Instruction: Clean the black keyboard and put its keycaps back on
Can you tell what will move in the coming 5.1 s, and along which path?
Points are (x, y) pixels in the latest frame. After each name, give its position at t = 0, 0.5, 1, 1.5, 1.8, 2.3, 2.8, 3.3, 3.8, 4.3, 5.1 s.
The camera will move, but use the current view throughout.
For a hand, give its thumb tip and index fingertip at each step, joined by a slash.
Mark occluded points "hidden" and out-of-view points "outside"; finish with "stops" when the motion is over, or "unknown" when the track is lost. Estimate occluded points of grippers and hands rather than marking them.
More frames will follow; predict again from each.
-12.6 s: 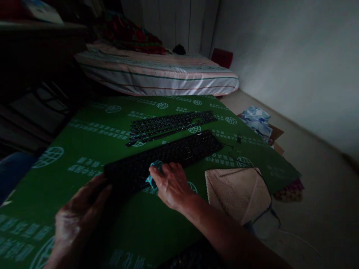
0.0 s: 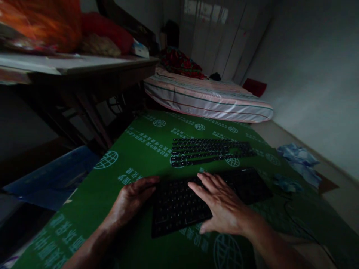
black keycap: (175, 140) (175, 140) (175, 140) (174, 141) (174, 143) (173, 142) (161, 176) (157, 188) stops
left hand: (157, 189)/(159, 182) (156, 189)/(158, 184) (153, 189)/(157, 185) (148, 191)/(153, 187) (147, 192)/(152, 189) (148, 194)/(153, 190) (149, 189)/(153, 186) (151, 192)/(157, 188) (157, 191)/(159, 192) stops
right hand: (202, 234)/(190, 184) (210, 231)/(194, 183) (209, 214)/(191, 186) (175, 142)/(173, 142) (174, 144)/(173, 143) (173, 144)/(173, 144) (163, 177)/(161, 179) (161, 192)/(159, 195) (161, 192)/(160, 196) (160, 192)/(156, 195) (162, 191)/(154, 192)

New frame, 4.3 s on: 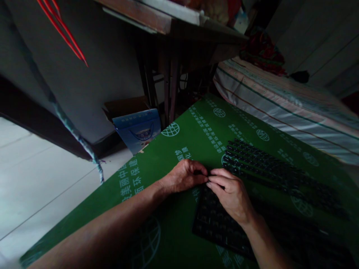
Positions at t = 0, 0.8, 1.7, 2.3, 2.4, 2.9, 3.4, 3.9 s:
right hand: (209, 182)/(204, 182) (212, 183)/(204, 178) (212, 181)/(205, 182) (211, 181)/(205, 182) (212, 181)/(205, 183) (219, 178)/(210, 174) (223, 176)/(216, 170) (228, 170)/(224, 166)

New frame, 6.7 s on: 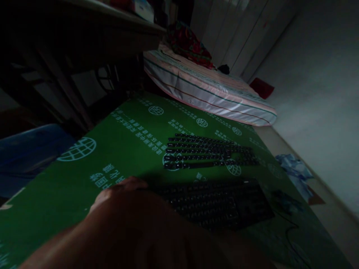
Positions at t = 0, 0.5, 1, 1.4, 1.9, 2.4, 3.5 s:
black keycap: (177, 135) (177, 135) (177, 135) (177, 135) (176, 137) (176, 137) (155, 197)

